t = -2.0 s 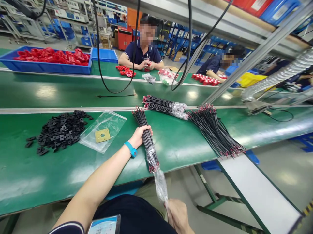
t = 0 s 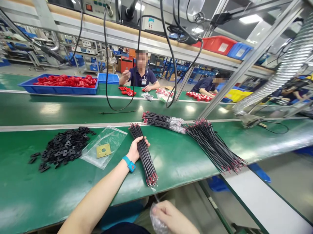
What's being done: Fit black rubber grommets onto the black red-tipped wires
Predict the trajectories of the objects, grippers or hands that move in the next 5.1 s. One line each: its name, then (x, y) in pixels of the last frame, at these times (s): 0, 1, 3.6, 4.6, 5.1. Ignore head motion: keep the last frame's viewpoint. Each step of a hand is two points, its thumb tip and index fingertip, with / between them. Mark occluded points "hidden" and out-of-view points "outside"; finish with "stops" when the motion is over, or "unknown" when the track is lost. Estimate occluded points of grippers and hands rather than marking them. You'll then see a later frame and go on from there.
bundle of black red-tipped wires: (144, 154) (154, 147) (151, 147) (152, 150) (153, 149)
clear plastic wrap: (158, 220) (162, 204) hidden hidden hidden
left hand: (143, 137)/(145, 138) (150, 135)/(148, 137) unknown
right hand: (152, 210)/(162, 221) (165, 206)/(161, 199) (141, 128)/(141, 129) stops

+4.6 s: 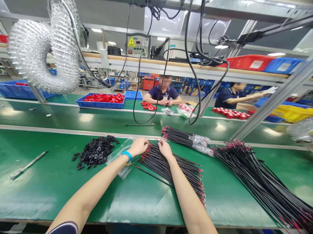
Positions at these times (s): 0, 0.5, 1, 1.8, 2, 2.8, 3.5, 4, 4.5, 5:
bundle of black red-tipped wires: (171, 170) (173, 170) (171, 171) (170, 171) (172, 171) (172, 170) (172, 169) (172, 169) (168, 177) (161, 184)
clear zip bag with yellow square: (122, 159) (122, 159) (122, 159) (122, 159) (122, 159) (126, 158) (131, 150) (133, 146) stops
black red-tipped wire: hidden (165, 149) (157, 141) (95, 173) (93, 187) hidden hidden hidden (104, 195) (89, 212)
left hand: (147, 145)/(149, 146) (152, 139)/(153, 139) (146, 126)/(145, 123) (107, 125)/(106, 122) (110, 135)/(112, 132) (139, 142)/(139, 142) (138, 134)/(138, 135) (149, 153)/(147, 150) (145, 180)/(147, 182) (139, 192)/(138, 195)
right hand: (159, 144)/(158, 144) (160, 143)/(159, 144) (160, 140)/(159, 144) (150, 151)/(156, 147) (152, 150)/(157, 149) (152, 148)/(158, 150) (151, 147)/(157, 153) (151, 146)/(156, 156) (146, 154)/(152, 162) (138, 160)/(142, 168)

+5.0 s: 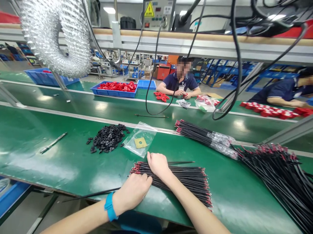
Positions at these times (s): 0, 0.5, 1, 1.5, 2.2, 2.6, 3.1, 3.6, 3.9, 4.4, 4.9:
black red-tipped wire: (100, 192) (90, 197) (130, 175) (148, 164) (183, 148) (188, 160) (190, 159) (188, 158) (185, 156) stops
left hand: (148, 183)/(147, 186) (150, 185)/(146, 186) (138, 126)/(140, 131) (143, 116)/(145, 117) (155, 131)/(154, 135) (163, 139)/(160, 144) (163, 140)/(161, 141) (159, 144)/(158, 145) (156, 144)/(156, 147) (157, 147)/(157, 149) (154, 147)/(154, 148)
right hand: (148, 152)/(151, 159) (146, 154)/(149, 160) (146, 156)/(150, 160) (151, 144)/(146, 151) (172, 138)/(173, 144) (166, 140)/(165, 143) (165, 141)/(162, 144) (162, 144)/(160, 147) (161, 145)/(159, 147) (161, 146)/(159, 149) (158, 147)/(157, 152)

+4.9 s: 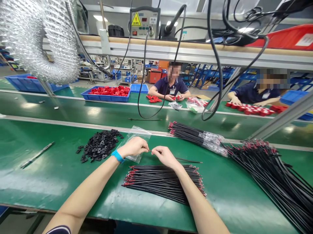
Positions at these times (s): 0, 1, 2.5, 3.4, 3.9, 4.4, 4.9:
black red-tipped wire: (177, 159) (174, 160) (165, 155) stops
black rubber grommet: hidden hidden (132, 139) (138, 145) (140, 148) stops
left hand: (148, 151)/(149, 153) (118, 138)/(118, 139) (130, 137)/(134, 136) (139, 147)/(138, 145) (140, 149)/(139, 148) stops
right hand: (153, 151)/(152, 156) (148, 152)/(147, 154) (144, 145)/(141, 145) (143, 147)/(140, 146) (141, 147)/(139, 151) stops

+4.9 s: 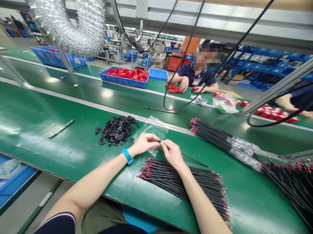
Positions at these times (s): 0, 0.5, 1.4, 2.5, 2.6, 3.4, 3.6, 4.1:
black red-tipped wire: (185, 156) (184, 154) (198, 154) stops
black red-tipped wire: hidden hidden (190, 168) (188, 158) (189, 159) (193, 159) (189, 161) (189, 159)
black rubber grommet: (159, 141) (160, 141) (172, 135) stops
black rubber grommet: hidden hidden hidden (152, 134) (154, 134) (159, 140) (159, 143) (161, 144)
left hand: (161, 145)/(160, 142) (161, 145)/(160, 141) (137, 129)/(137, 129) (153, 133)/(154, 131) (155, 135)/(156, 132) (159, 143)/(161, 140) (160, 143)/(163, 141) (160, 145)/(164, 143)
right hand: (162, 143)/(159, 146) (161, 143)/(160, 148) (158, 163)/(159, 163) (165, 141)/(162, 141) (164, 141)/(162, 141) (164, 142)/(162, 144) (165, 142)/(161, 146) (162, 144)/(160, 147)

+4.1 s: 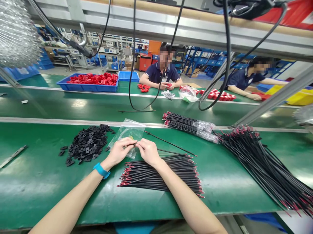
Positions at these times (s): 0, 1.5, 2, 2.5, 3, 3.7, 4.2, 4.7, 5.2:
black red-tipped wire: (170, 144) (170, 144) (170, 144) (170, 144) (173, 145) (173, 145) (167, 136) (162, 137) (162, 137)
black red-tipped wire: (162, 150) (159, 151) (160, 151) (161, 152) (169, 145) (170, 147) (166, 139) (161, 138) (161, 138)
black rubber grommet: (148, 133) (148, 133) (148, 133) (148, 133) (148, 134) (149, 134) (146, 124) (140, 129) (140, 129)
black rubber grommet: (135, 144) (133, 141) (136, 141) (137, 137) (146, 134) (147, 135) (144, 126) (138, 131) (138, 131)
left hand: (134, 146)/(138, 143) (132, 143)/(133, 131) (125, 140)/(128, 132) (111, 136)/(114, 137) (112, 136)/(113, 137) (113, 135)/(114, 137) (115, 136)/(117, 137) (119, 135)/(118, 133) (120, 135)/(121, 132)
right hand: (137, 144)/(136, 148) (136, 143)/(134, 144) (138, 141)/(137, 145) (140, 138)/(139, 143) (152, 134)/(150, 134) (155, 137)/(154, 136) (151, 129)/(152, 128) (134, 164)/(136, 162) (134, 160)/(138, 161)

